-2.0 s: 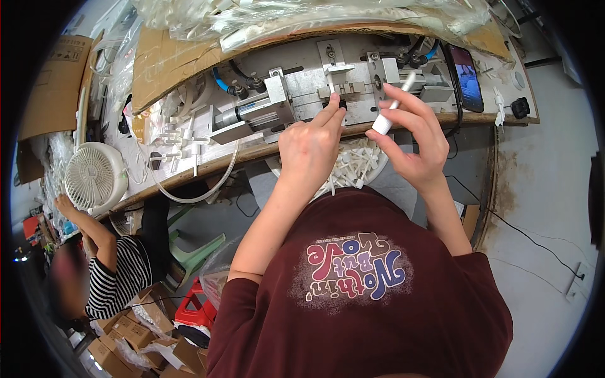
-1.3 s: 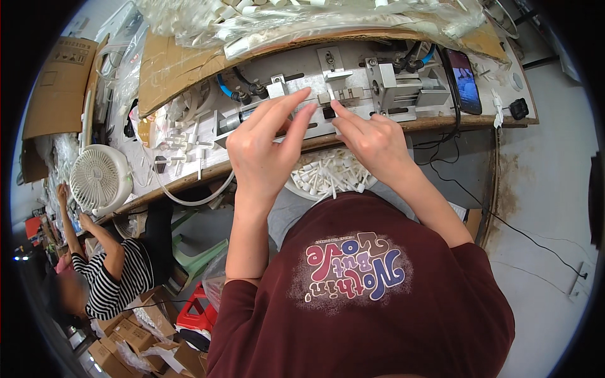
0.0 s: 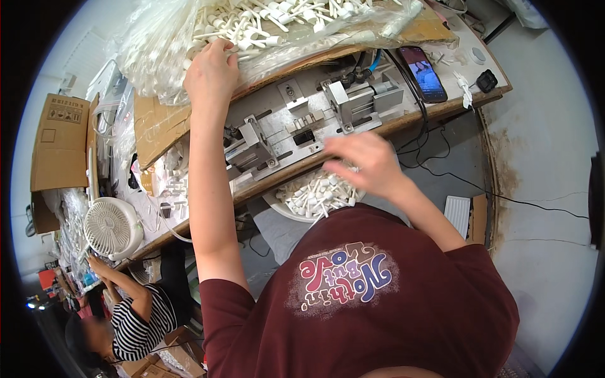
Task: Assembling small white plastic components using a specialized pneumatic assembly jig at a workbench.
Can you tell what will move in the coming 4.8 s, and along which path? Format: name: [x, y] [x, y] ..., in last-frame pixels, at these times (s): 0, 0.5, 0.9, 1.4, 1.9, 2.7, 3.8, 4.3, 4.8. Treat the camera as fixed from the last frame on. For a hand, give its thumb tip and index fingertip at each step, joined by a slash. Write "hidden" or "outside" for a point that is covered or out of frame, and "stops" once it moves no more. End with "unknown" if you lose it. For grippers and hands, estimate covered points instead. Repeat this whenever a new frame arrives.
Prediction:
white plastic applicator wand: hidden hidden [219, 58] [253, 98] [298, 137] [300, 124] [301, 151] hidden hidden
white plastic applicator wand: hidden hidden hidden hidden hidden hidden [288, 127] [297, 142] [299, 126]
white plastic applicator wand: hidden hidden hidden hidden hidden hidden [287, 111] [319, 111] [349, 139]
white plastic applicator wand: hidden hidden hidden hidden hidden hidden [300, 106] [323, 108] [346, 135]
left hand: [231, 53]/[227, 49] [231, 53]/[224, 50] [230, 56]/[222, 52] [263, 120]/[255, 98] [306, 161]/[303, 142] [314, 153]/[310, 140] [284, 157]/[274, 126] [307, 164]/[299, 147] [312, 153]/[310, 140]
right hand: [330, 168]/[330, 151] [435, 72]/[432, 72] [440, 86]/[435, 77] [345, 119]/[342, 111] [246, 51]/[240, 41] [262, 45]/[261, 41] [325, 101]/[313, 96] [352, 108]/[343, 101] [364, 115]/[355, 114]

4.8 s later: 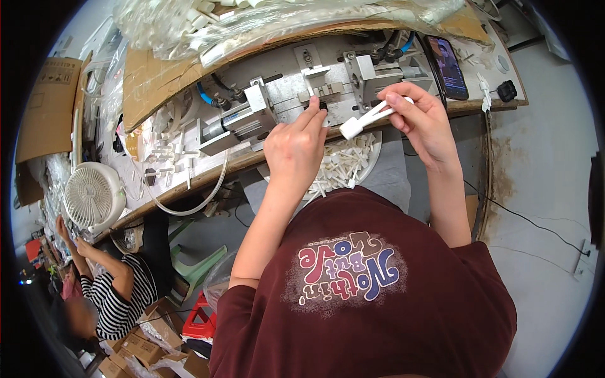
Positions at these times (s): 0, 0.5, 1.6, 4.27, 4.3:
white plastic applicator wand: [369, 120] [358, 130] [312, 95] hidden hidden
white plastic applicator wand: [367, 115] [357, 124] [371, 87] [309, 96] [309, 95]
left hand: [321, 128]/[322, 114] [346, 153]/[341, 120] [326, 128]/[323, 114] [340, 186]/[337, 175] [339, 186]/[336, 175]
right hand: [390, 97]/[379, 94] [373, 106]/[365, 108] [394, 95]/[375, 84] [326, 127]/[322, 118] [326, 127]/[322, 118]

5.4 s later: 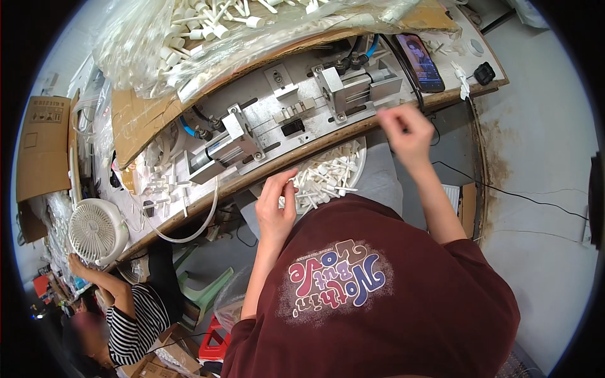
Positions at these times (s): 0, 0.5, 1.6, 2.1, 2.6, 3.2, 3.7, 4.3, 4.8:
left hand: [290, 183]/[293, 172] [293, 187]/[297, 173] [299, 190]/[305, 176] [301, 190]/[308, 178] [305, 191]/[312, 177] [304, 193]/[313, 178] [308, 190]/[317, 174] [303, 197]/[308, 181] [309, 193]/[317, 178]
right hand: [380, 113]/[386, 117] [435, 79]/[448, 76] [431, 78]/[446, 75] [420, 68]/[441, 60] [411, 67]/[435, 55] [415, 65]/[438, 55] [258, 14]/outside [236, 27]/[231, 12] [254, 25]/[243, 17]

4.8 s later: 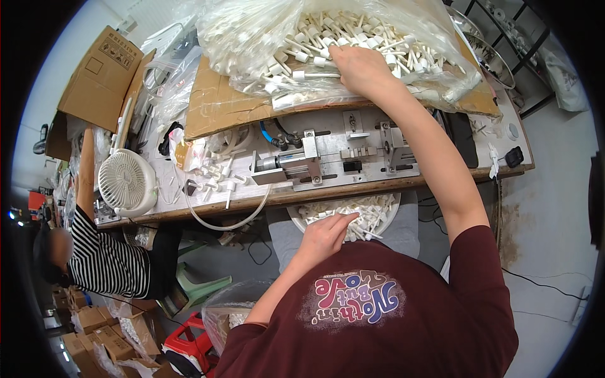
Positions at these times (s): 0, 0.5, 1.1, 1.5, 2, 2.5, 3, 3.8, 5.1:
white plastic applicator wand: hidden [351, 63] [349, 168] [355, 166] [353, 151] [353, 152] [353, 158] hidden hidden
white plastic applicator wand: hidden hidden [391, 155] [392, 174] [385, 177] [389, 177] [388, 165] [352, 149] [352, 157]
white plastic applicator wand: hidden hidden hidden hidden hidden hidden hidden [358, 66] [398, 144]
left hand: [344, 226]/[356, 215] [343, 215]/[353, 200] [357, 196]/[353, 176] [354, 194]/[357, 178] [355, 183]/[357, 171] [357, 184]/[358, 170] [376, 198]/[381, 173] [356, 182]/[357, 170] [357, 188]/[357, 173]
right hand: [345, 68]/[338, 57] [353, 61]/[349, 55] [382, 155]/[379, 142] [387, 174]/[388, 163] [380, 176]/[380, 169] [386, 170]/[387, 165] [382, 154]/[381, 154] [364, 70]/[370, 66] [405, 163]/[401, 146]

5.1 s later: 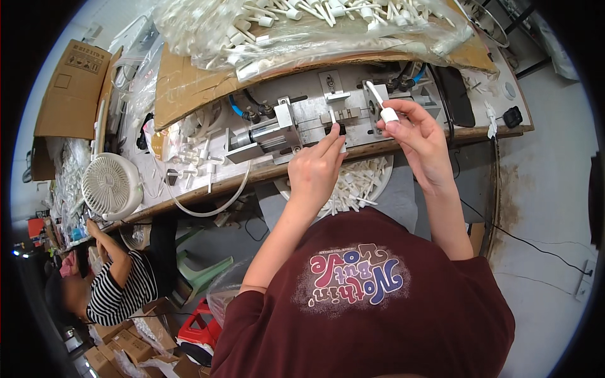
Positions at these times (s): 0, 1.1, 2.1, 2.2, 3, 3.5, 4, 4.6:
white plastic applicator wand: [334, 121] [348, 181] hidden hidden hidden hidden hidden hidden
white plastic applicator wand: [382, 103] [342, 135] [337, 152] [337, 152] hidden hidden hidden hidden
white plastic applicator wand: hidden hidden hidden hidden hidden hidden [332, 24] [354, 38]
left hand: [343, 154]/[341, 138] [349, 197]/[350, 180] [338, 200]/[340, 182] [337, 201]/[339, 183] [337, 209]/[338, 190] [338, 207]/[340, 189] [337, 206]/[339, 189] [311, 158]/[304, 126]
right hand: [392, 123]/[386, 105] [352, 159]/[349, 144] [287, 4]/outside [287, 3]/outside [311, 28]/[305, 10] [326, 35]/[325, 15] [333, 32]/[332, 18] [345, 41]/[328, 22]

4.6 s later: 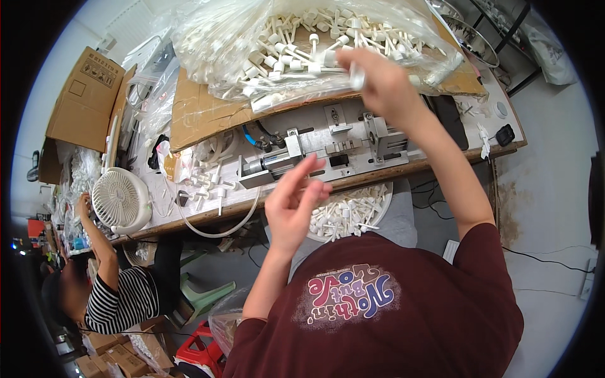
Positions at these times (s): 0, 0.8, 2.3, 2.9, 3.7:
white plastic applicator wand: [357, 76] [338, 148] hidden hidden hidden
white plastic applicator wand: hidden [389, 159] [338, 149] [348, 189] hidden
white plastic applicator wand: hidden [415, 158] [402, 162] [354, 156] [338, 153]
left hand: [319, 185]/[313, 156] [344, 178]/[345, 165] [346, 177]/[345, 165] [351, 211]/[350, 197] [357, 232]/[357, 214]
right hand: [350, 79]/[335, 61] [389, 144]/[382, 146] [387, 171]/[385, 154] [362, 180]/[356, 159] [344, 174]/[341, 160]

